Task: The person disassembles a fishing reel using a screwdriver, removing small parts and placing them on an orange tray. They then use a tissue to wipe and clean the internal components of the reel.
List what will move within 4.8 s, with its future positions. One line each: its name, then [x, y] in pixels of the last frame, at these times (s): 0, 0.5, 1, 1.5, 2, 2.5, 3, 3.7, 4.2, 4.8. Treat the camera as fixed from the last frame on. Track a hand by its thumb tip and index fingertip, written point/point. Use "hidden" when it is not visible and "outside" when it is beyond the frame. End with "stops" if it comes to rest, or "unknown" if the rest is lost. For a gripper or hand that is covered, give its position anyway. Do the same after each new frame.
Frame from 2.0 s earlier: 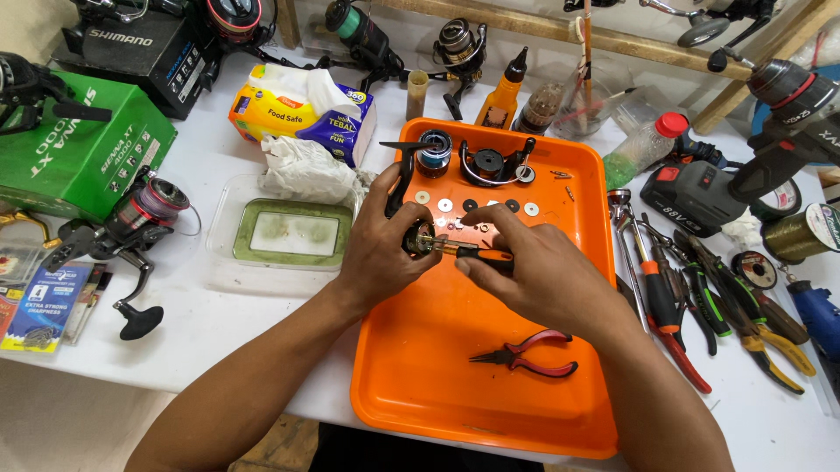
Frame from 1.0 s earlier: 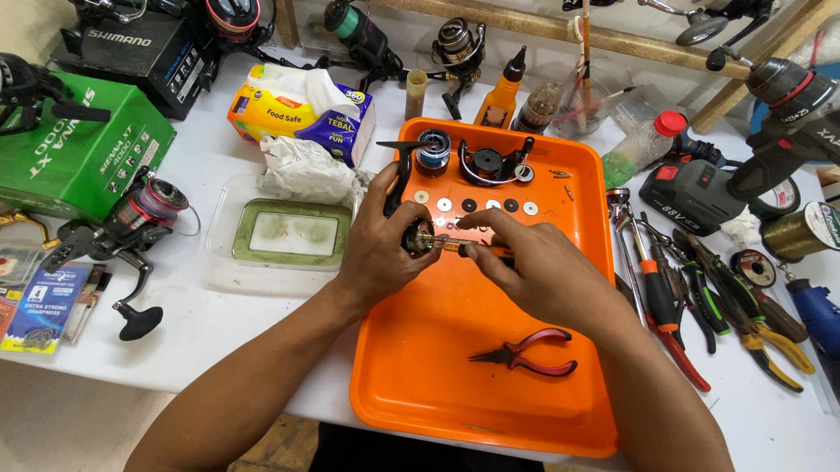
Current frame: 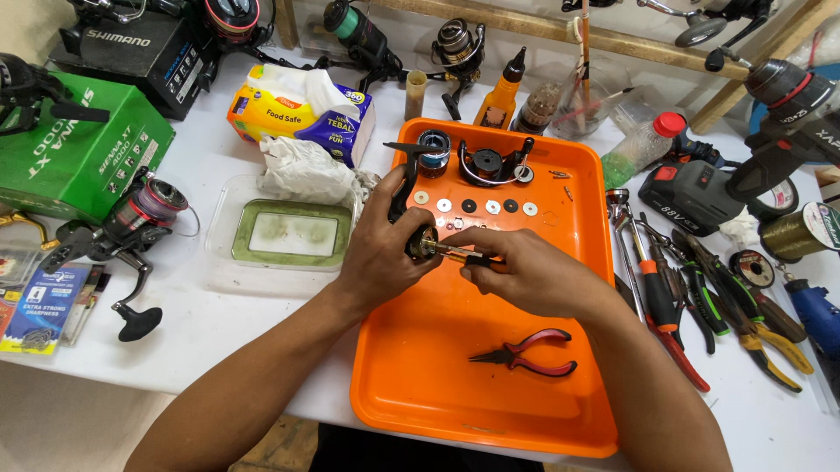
black fishing reel body: [416, 235] [410, 229] [384, 207] [393, 213] [394, 215] [396, 216] [390, 216] [399, 228] [413, 238] [417, 244]
black and orange screwdriver: [475, 260] [481, 255] [445, 261] [431, 265] [428, 253] [430, 255] [425, 255] [468, 231] [512, 246] [469, 261]
left hand: [446, 238]/[432, 221] [441, 236]/[425, 213] [422, 205]/[396, 190] [428, 216]/[404, 200] [429, 219]/[406, 201] [430, 218]/[406, 203] [426, 219]/[402, 201] [437, 233]/[417, 205] [446, 244]/[433, 221] [443, 254]/[434, 224]
right hand: [468, 268]/[442, 248] [476, 262]/[452, 240] [435, 265]/[417, 244] [423, 277]/[421, 263] [426, 266]/[428, 261] [418, 261]/[423, 255] [416, 258]/[428, 258] [458, 238]/[442, 215] [506, 263]/[483, 217] [459, 268]/[462, 254]

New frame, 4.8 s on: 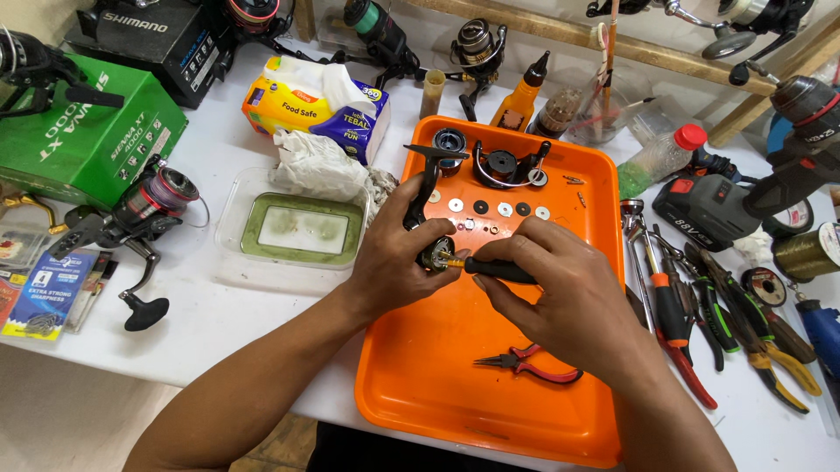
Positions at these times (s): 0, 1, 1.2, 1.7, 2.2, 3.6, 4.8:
black and orange screwdriver: [488, 267] [469, 270] [479, 272] [483, 270] [494, 257] [496, 268] [497, 267]
right hand: [478, 275]/[481, 260] [488, 285]/[477, 292] [476, 281]/[470, 237] [468, 286]/[470, 245] [531, 229]/[496, 221] [501, 272]/[502, 237] [495, 268]/[497, 223]

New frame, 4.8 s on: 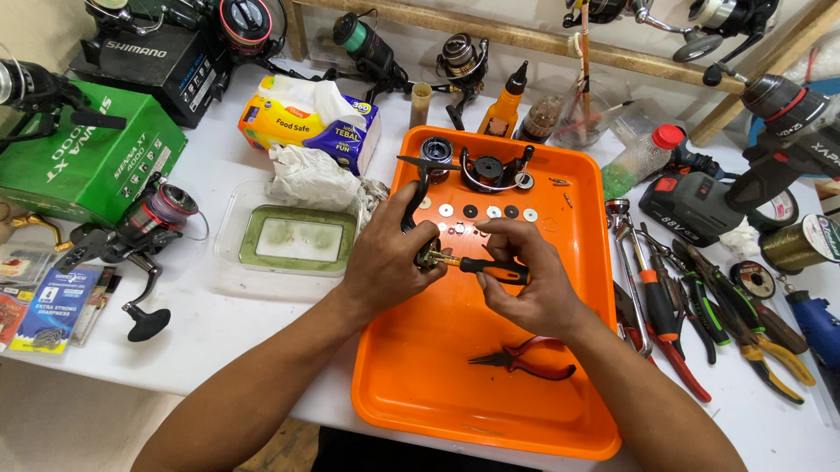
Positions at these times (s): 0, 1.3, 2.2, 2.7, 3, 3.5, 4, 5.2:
black fishing reel body: [424, 248] [422, 245] [417, 241] [414, 238] [427, 253] [437, 265] [440, 266] [435, 260]
black and orange screwdriver: [483, 267] [478, 261] [480, 260] [498, 225] [492, 252] [457, 297] [458, 295] [475, 268]
left hand: [448, 249]/[434, 235] [445, 247]/[434, 229] [439, 243]/[428, 224] [441, 238]/[425, 219] [451, 253]/[436, 229] [463, 262]/[443, 244] stops
right hand: [481, 269]/[481, 225] [499, 252]/[480, 226] [484, 265]/[469, 232] [511, 233]/[489, 203] [468, 272]/[473, 235] [460, 270]/[457, 272] [461, 273]/[457, 273] [468, 266]/[462, 260]

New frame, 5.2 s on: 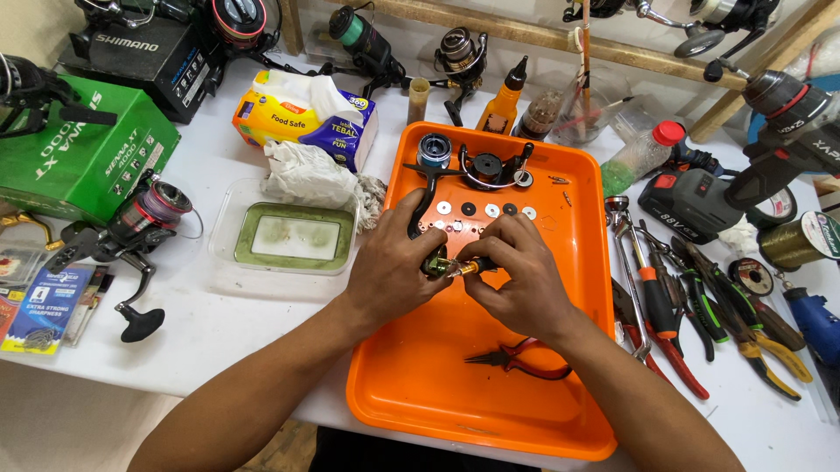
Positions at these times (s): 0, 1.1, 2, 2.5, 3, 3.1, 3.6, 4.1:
black fishing reel body: [433, 258] [413, 240] [409, 234] [404, 225] [389, 217] stops
black and orange screwdriver: [474, 266] [511, 235] [510, 238] [480, 252] [446, 269] [436, 264] [443, 249] [455, 289]
left hand: [459, 263]/[444, 239] [432, 238]/[421, 216] [442, 245]/[432, 222] [444, 236]/[429, 211] [430, 221]/[410, 201] stops
right hand: [467, 264]/[461, 258] [487, 244]/[489, 239] [483, 248]/[484, 245] [464, 262]/[463, 254] [438, 287]/[442, 276] [428, 283]/[432, 273] [437, 256]/[445, 262] [461, 302]/[456, 287]

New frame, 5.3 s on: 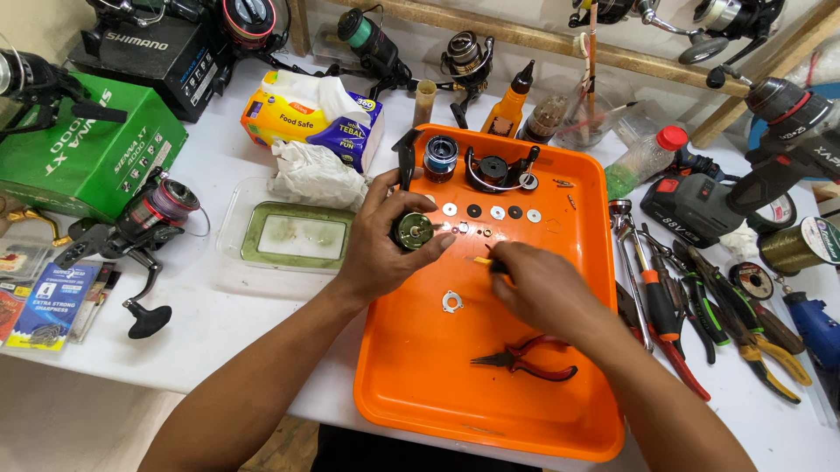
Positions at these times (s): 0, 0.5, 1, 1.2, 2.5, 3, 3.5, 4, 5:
black fishing reel body: [412, 228] [454, 297] [456, 313] [458, 323] [501, 305] [477, 327] [448, 326] stops
black and orange screwdriver: [495, 265] [561, 253] hidden hidden hidden [575, 279] stops
silver ring-shaped retainer plate: [451, 302] hidden hidden hidden [452, 298] [460, 282] [468, 273] [464, 283] [458, 275]
white tissue sheet: [325, 96] [325, 96] [325, 96] [325, 96] [325, 96] [325, 96] [325, 96] [325, 96] [309, 137]
left hand: [449, 240]/[429, 210] [475, 325]/[481, 277] [477, 353]/[476, 289] [473, 366]/[483, 292] [450, 307]/[450, 287] [461, 283]/[452, 274] [473, 277]/[456, 272] [465, 283]/[459, 278] [455, 278]/[452, 274]
right hand: [495, 285]/[495, 267] [566, 267]/[577, 262] [501, 267]/[489, 236] [495, 287]/[485, 263] [553, 292]/[551, 276] [515, 347]/[540, 348] [467, 381]/[503, 378] [480, 313]/[488, 313] [335, 138]/[337, 135]

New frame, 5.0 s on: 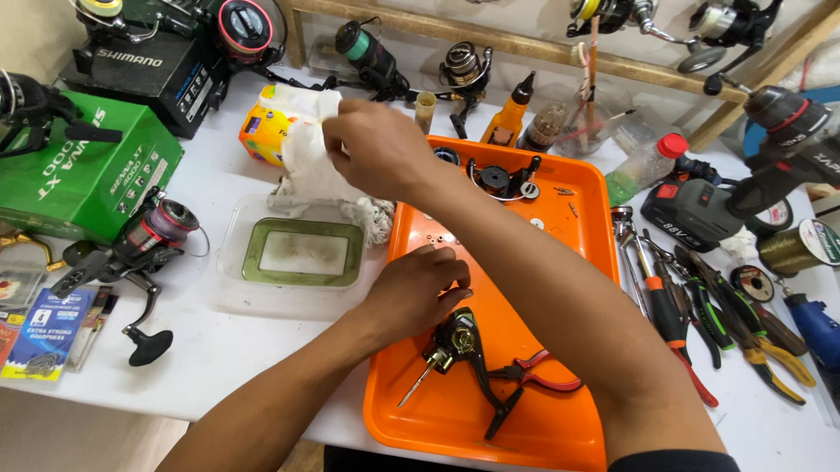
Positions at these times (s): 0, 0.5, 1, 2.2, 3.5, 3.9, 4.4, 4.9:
silver ring-shaped retainer plate: [466, 290] [486, 274] hidden hidden hidden hidden hidden hidden
white tissue sheet: [310, 155] [483, 204] [489, 284] [494, 283] [480, 303] [484, 300] [483, 304] [488, 317]
left hand: [463, 293]/[460, 289] [479, 278]/[470, 268] [478, 264]/[468, 259] [485, 278]/[485, 268] [485, 285]/[467, 292] [492, 289]/[480, 294] [493, 294]/[483, 295] [500, 294]/[472, 311]
right hand: [338, 155]/[340, 153] [522, 186]/[528, 181] [531, 278]/[506, 257] [510, 281]/[505, 279] [495, 302]/[495, 306] [500, 297]/[502, 303] [496, 300]/[495, 302] [499, 298]/[509, 317]

